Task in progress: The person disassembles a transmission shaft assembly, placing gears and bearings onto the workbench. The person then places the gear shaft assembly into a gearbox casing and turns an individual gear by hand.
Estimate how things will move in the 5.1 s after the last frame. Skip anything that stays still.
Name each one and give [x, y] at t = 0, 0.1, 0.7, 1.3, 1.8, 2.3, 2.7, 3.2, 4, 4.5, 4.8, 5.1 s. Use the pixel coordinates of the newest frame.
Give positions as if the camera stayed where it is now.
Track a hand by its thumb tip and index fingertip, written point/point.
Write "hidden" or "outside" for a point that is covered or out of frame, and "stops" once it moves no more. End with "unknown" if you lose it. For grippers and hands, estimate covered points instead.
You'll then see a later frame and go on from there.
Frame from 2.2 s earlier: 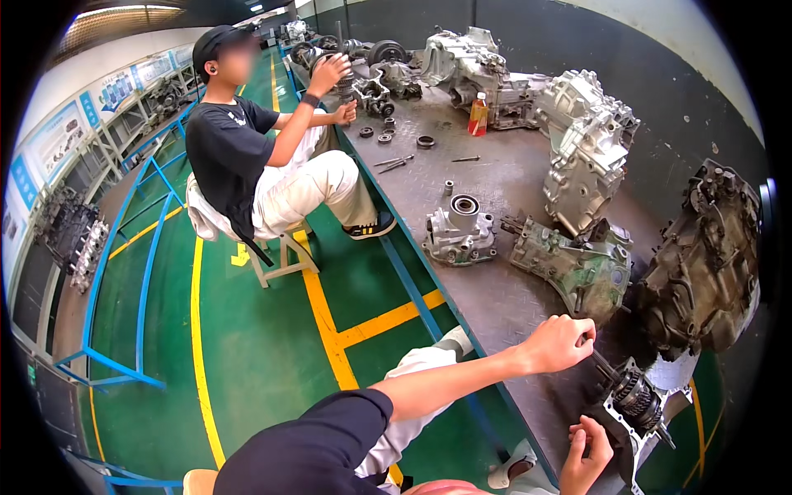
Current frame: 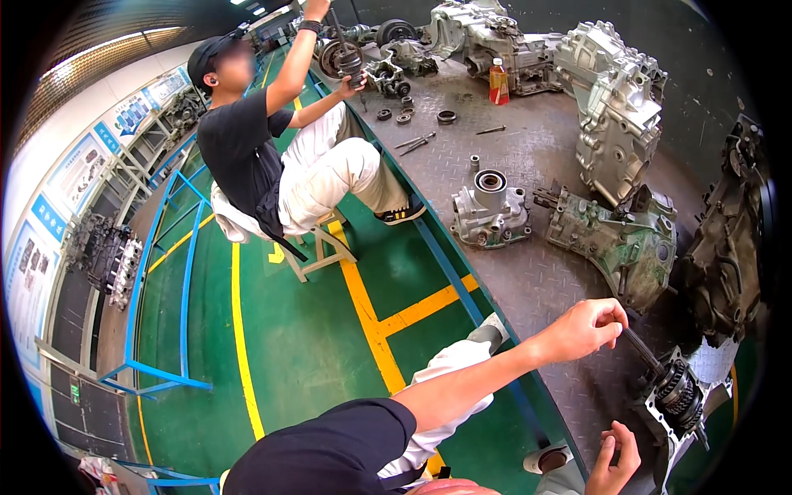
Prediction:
left hand: [619, 329]/[622, 329] [619, 330]/[622, 329] [620, 331]/[621, 331] [625, 293]/[638, 310] [464, 346]/[511, 382] [448, 351]/[497, 412] [537, 360]/[553, 410] [525, 356]/[547, 401] [545, 348]/[569, 389] [547, 353]/[568, 392] [548, 359]/[572, 390] [559, 351]/[580, 383]
right hand: [613, 435]/[616, 421] [614, 434]/[617, 422] [613, 434]/[615, 421] [622, 424]/[624, 412] [527, 472]/[572, 413] outside/[535, 468] outside/[544, 469] outside/[564, 460] [574, 489]/[550, 454] [585, 468]/[572, 453] outside/[555, 478] outside/[529, 461]

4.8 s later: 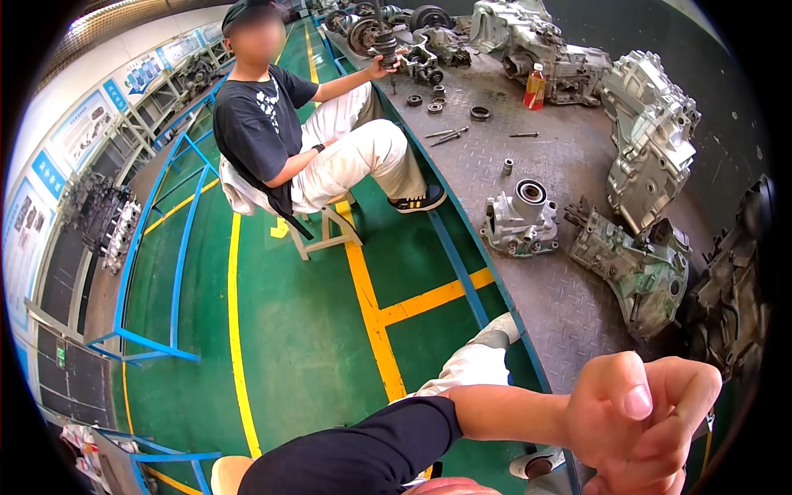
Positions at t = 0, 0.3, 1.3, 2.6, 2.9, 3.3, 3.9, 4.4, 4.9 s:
left hand: [634, 397]/[640, 420] [642, 392]/[645, 414] [644, 388]/[638, 412] [635, 383]/[628, 406] [640, 395]/[632, 413] [644, 395]/[632, 413] [541, 187]/[551, 115] [648, 363]/[650, 353] [653, 341]/[662, 319]
right hand: outside/[608, 488] outside/[585, 476] [615, 440]/[618, 430] [614, 438]/[619, 426] [614, 438]/[619, 427] [612, 439]/[619, 427] [614, 440]/[620, 429] stops

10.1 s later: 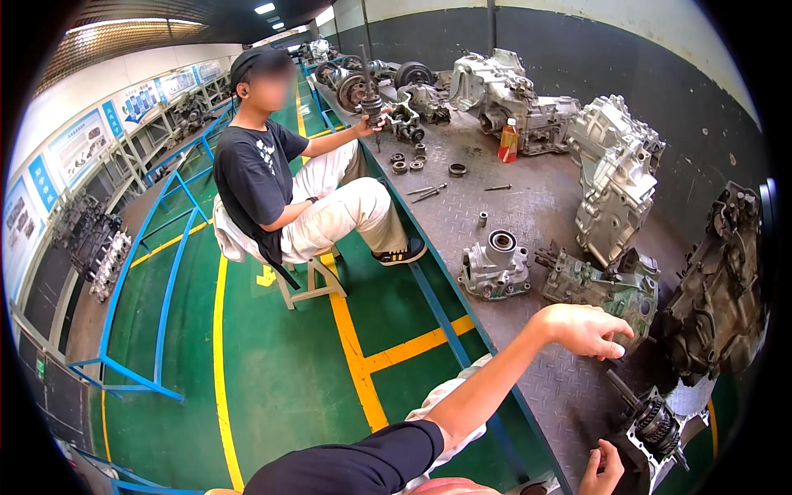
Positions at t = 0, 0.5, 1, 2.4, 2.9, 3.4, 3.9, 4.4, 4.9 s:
left hand: [619, 356]/[625, 335] [619, 356]/[624, 336] [620, 357]/[625, 337] [519, 458]/[522, 452] [530, 450]/[543, 446] [519, 458]/[527, 452] [467, 476]/[480, 472] [390, 428]/[407, 420] [395, 345]/[405, 344]

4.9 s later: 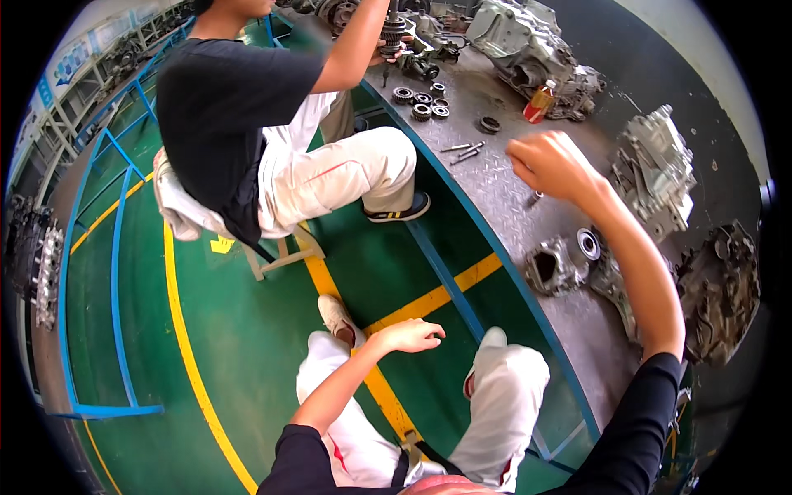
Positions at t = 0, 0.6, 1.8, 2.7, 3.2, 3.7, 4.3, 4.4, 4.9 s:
left hand: [438, 342]/[443, 336] [455, 314]/[453, 308] [429, 292]/[426, 286] [431, 284]/[432, 282] [432, 280]/[433, 281] [432, 281]/[431, 278] stops
right hand: [522, 161]/[526, 159] [423, 73]/[426, 72] [383, 34]/[413, 18] [386, 15]/[410, 9] [387, 13]/[407, 7] [385, 18]/[406, 9] [382, 18]/[405, 10] [379, 19]/[404, 11] [389, 20]/[414, 10]

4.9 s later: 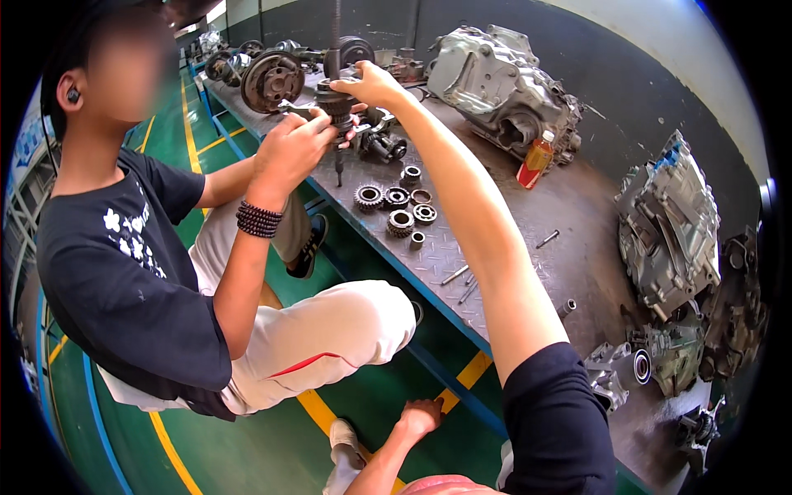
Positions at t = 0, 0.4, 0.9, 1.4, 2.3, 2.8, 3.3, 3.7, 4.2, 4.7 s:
long transmission shaft with gears: [335, 109] [342, 106] [342, 106] [342, 106] [342, 106] [342, 106] [342, 106] [324, 115] [321, 117] [316, 125]
dark synchronizer gear ring: [334, 89] [334, 90] [334, 91] [334, 91] [334, 91] [334, 91] [334, 91] [333, 88] [332, 73] [334, 67]
left hand: [443, 414]/[440, 402] [438, 414]/[434, 401] [439, 412]/[434, 400] [443, 412]/[438, 402] [448, 412]/[445, 406] [454, 414]/[451, 405] [446, 406]/[450, 396] [446, 404]/[449, 397] [454, 402]/[455, 394] [459, 404]/[459, 401]
right hand: [330, 87]/[362, 64] [397, 143]/[404, 135] [408, 201]/[413, 192] [367, 220]/[378, 191] [361, 219]/[369, 196] [379, 214]/[384, 189] [357, 134]/[383, 107] [324, 102]/[350, 82] [326, 78]/[341, 71] [333, 70]/[344, 69]

